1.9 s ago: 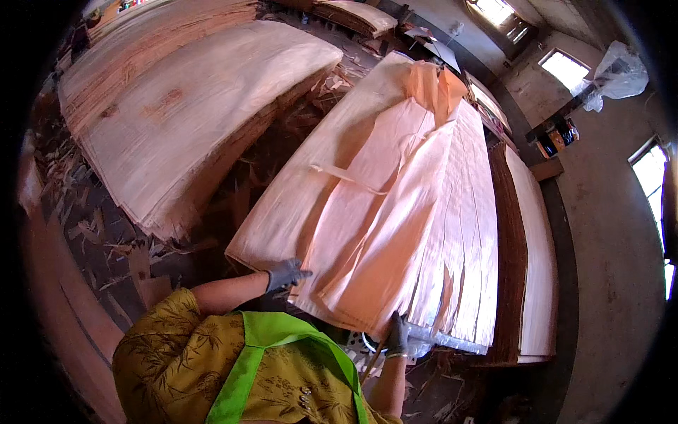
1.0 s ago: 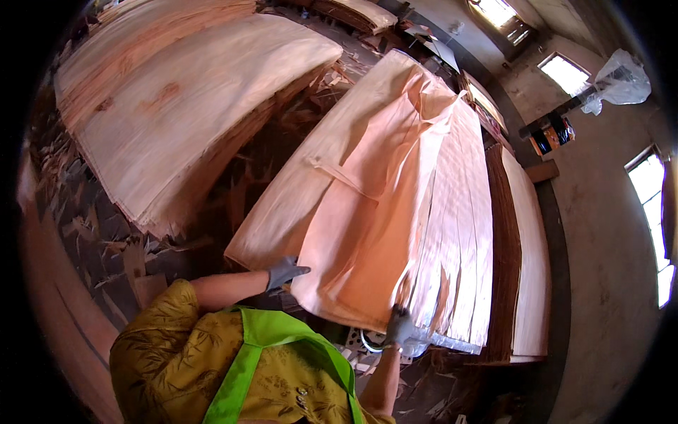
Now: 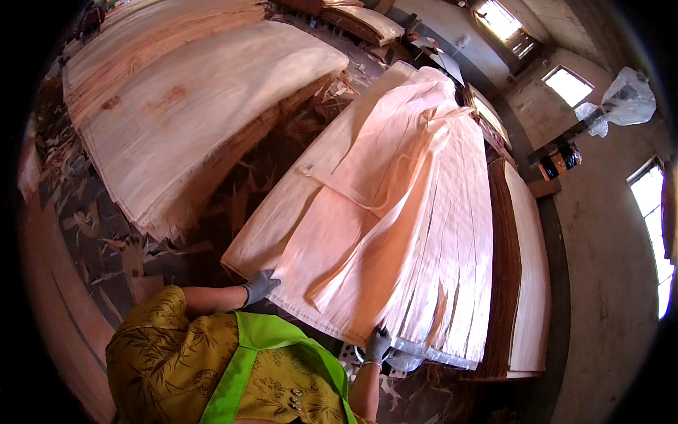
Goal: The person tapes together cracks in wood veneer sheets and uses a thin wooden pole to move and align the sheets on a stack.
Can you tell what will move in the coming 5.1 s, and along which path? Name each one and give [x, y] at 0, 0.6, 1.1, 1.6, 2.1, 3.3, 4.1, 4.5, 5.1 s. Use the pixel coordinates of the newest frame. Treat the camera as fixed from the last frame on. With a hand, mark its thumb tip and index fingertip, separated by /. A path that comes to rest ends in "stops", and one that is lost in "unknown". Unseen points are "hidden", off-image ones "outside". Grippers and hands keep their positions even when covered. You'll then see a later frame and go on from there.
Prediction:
long thin wooden pole: hidden hidden hidden [356, 352] [345, 355] [433, 241] [424, 230] [436, 231] [432, 235]
left hand: [280, 282]/[277, 278] [307, 271]/[306, 264] [293, 258]/[292, 253] [273, 268]/[272, 251] [347, 294]/[339, 281] [421, 340]/[424, 322] [284, 264]/[280, 246] stops
right hand: [379, 324]/[373, 332] [401, 302]/[399, 306] [393, 299]/[387, 306] [348, 358]/[351, 362] [333, 380]/[332, 385] [362, 365]/[359, 367] [365, 387]/[362, 394] [387, 356]/[383, 362] [374, 364]/[371, 369]

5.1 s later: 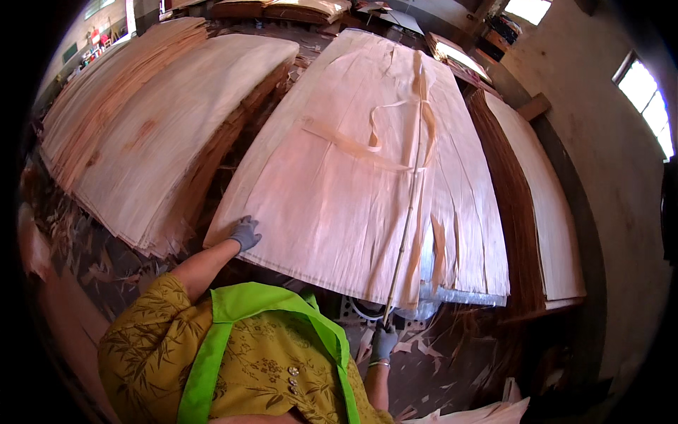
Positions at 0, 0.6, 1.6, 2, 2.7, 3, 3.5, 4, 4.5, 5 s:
thin cracked wood veneer sheet: [353, 154] [347, 160] [338, 172] [417, 178] stops
long thin wooden pole: [415, 173] [425, 180] [410, 191] [429, 145] stops
strip of white tape: hidden hidden hidden hidden [358, 333] [398, 275] [215, 125] [183, 115] [212, 89] [254, 58]
small black knife: hidden hidden hidden hidden hidden [398, 268] [224, 123] [189, 129] [216, 94] [256, 61]
left hand: [260, 236]/[256, 221] [229, 237]/[215, 224] [225, 240]/[223, 238] [200, 241]/[197, 231] [263, 245]/[263, 233] [314, 263]/[321, 259] [174, 152]/[200, 150] [172, 110]/[174, 113] [214, 81]/[214, 81] [252, 48]/[251, 48]
right hand: [381, 319]/[379, 325] [395, 326]/[393, 332] [409, 278]/[415, 281] [364, 350]/[361, 343] [370, 330]/[370, 321] [410, 262]/[409, 263] [223, 117]/[222, 108] [192, 124]/[192, 115] [220, 90]/[220, 89] [256, 59]/[256, 60]

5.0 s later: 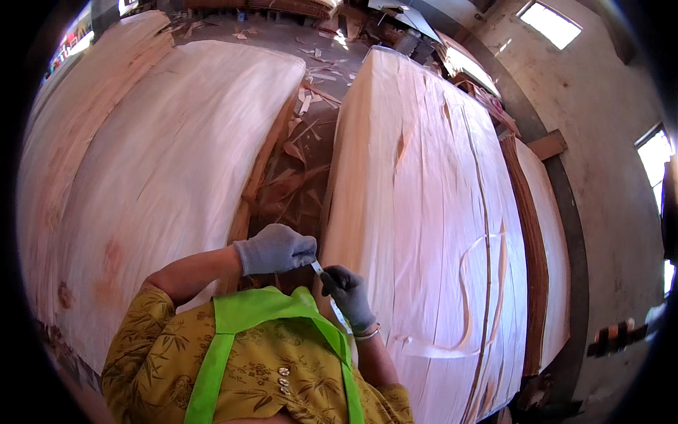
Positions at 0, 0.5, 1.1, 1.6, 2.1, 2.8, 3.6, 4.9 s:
thin cracked wood veneer sheet: [445, 244] [445, 244] [445, 244] [445, 244] [445, 244] [423, 101] stops
strip of white tape: [331, 297] [366, 146] [378, 72] [387, 55] [394, 54] [405, 51] [405, 51] [410, 72]
small black knife: [328, 286] [379, 147] [385, 71] [393, 56] [405, 57] [408, 50] [407, 50] [420, 76]
left hand: [314, 260]/[307, 254] [320, 117]/[324, 116] [333, 63]/[335, 66] [368, 65]/[368, 70] [397, 62]/[396, 64] [414, 72]/[411, 73] [414, 66]/[412, 68] [416, 70]/[422, 71]
right hand: [324, 277]/[323, 276] [369, 146]/[367, 147] [376, 69]/[375, 72] [388, 52]/[387, 58] [401, 56]/[401, 56] [404, 49]/[403, 51] [404, 49]/[403, 51] [423, 74]/[422, 76]

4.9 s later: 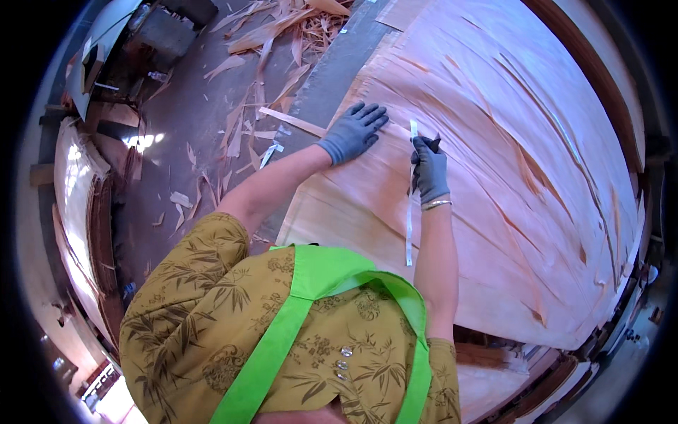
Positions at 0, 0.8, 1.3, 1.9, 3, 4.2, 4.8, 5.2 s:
thin cracked wood veneer sheet: [477, 185] [491, 195] [491, 195] [498, 213] [491, 198] [496, 189] [492, 177] [500, 189]
strip of white tape: [410, 191] [372, 172] [447, 333] [437, 346] [467, 237] [447, 222] [470, 351] [453, 298]
small black knife: [426, 161] [382, 173] [456, 338] [455, 341] [476, 231] [460, 217] [485, 355] [453, 307]
left hand: [375, 134]/[387, 118] [380, 135]/[398, 128] [415, 249]/[434, 236] [412, 241]/[426, 240] [475, 184]/[476, 181] [472, 194]/[484, 192] [386, 71]/[367, 52] [388, 57]/[369, 61]
right hand: [417, 140]/[415, 143] [382, 166]/[377, 174] [473, 334]/[472, 331] [463, 333]/[462, 332] [484, 207]/[482, 208] [455, 210]/[452, 213] [483, 344]/[481, 348] [456, 300]/[451, 293]

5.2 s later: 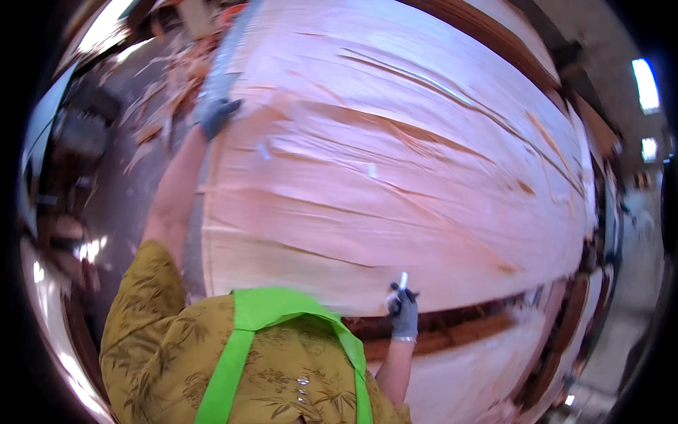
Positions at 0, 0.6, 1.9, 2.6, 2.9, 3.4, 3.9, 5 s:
thin cracked wood veneer sheet: [392, 170] [399, 176] [424, 200] [456, 188] [452, 183] [440, 196] stops
strip of white tape: [398, 290] [388, 260] [487, 342] [512, 337] [533, 323] [510, 284] [483, 245] [474, 190]
small black knife: [403, 299] [385, 283] [495, 350] [520, 338] [540, 323] [531, 274] [488, 239] [481, 179]
left hand: [242, 101]/[229, 112] [222, 63]/[229, 62] [420, 282]/[437, 262] [443, 252]/[442, 251] [436, 267]/[434, 264] [438, 276]/[440, 265] [480, 200]/[478, 189] [470, 160]/[481, 147]
right hand: [402, 291]/[395, 287] [391, 263]/[383, 257] [506, 340]/[502, 340] [523, 329]/[519, 329] [543, 313]/[539, 316] [529, 267]/[530, 269] [483, 225]/[480, 226] [474, 161]/[472, 163]

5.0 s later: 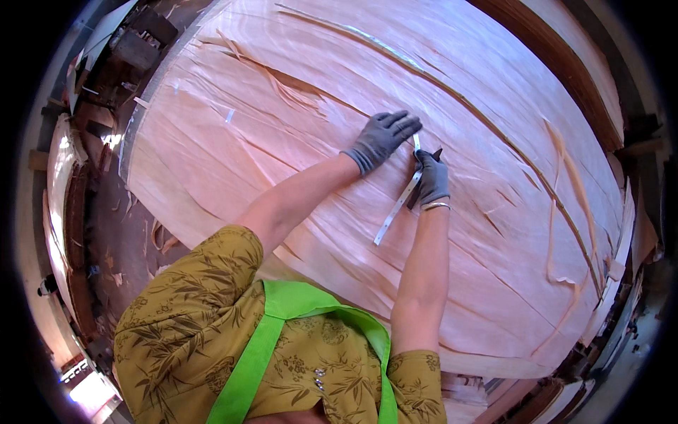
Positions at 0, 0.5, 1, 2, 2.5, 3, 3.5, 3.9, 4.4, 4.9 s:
long thin wooden pole: [487, 122] [487, 122] [487, 122] [487, 122] [487, 122] [487, 122] [487, 122] [471, 116] [440, 152] [440, 152]
strip of white tape: [406, 191] [397, 200] [452, 240] [468, 240] [510, 180] [495, 202] [475, 229] [468, 217] [477, 91] [463, 116]
small black knife: [424, 180] [423, 173] [465, 249] [465, 253] [510, 193] [502, 207] [468, 261] [462, 253] [481, 129] [474, 108]
left hand: [400, 141]/[419, 125] [400, 152]/[413, 150] [400, 156]/[415, 154] [476, 221]/[488, 223] [503, 155]/[511, 150] [507, 175]/[507, 172] [425, 96]/[423, 68] [418, 78]/[420, 73] [429, 89]/[430, 88] [453, 99]/[464, 99]
right hand: [419, 150]/[416, 153] [412, 163]/[409, 169] [485, 228]/[480, 225] [469, 242]/[463, 247] [516, 176]/[512, 171] [502, 183]/[500, 187] [475, 235]/[473, 240] [469, 225]/[466, 225] [477, 98]/[475, 99] [463, 105]/[463, 112]

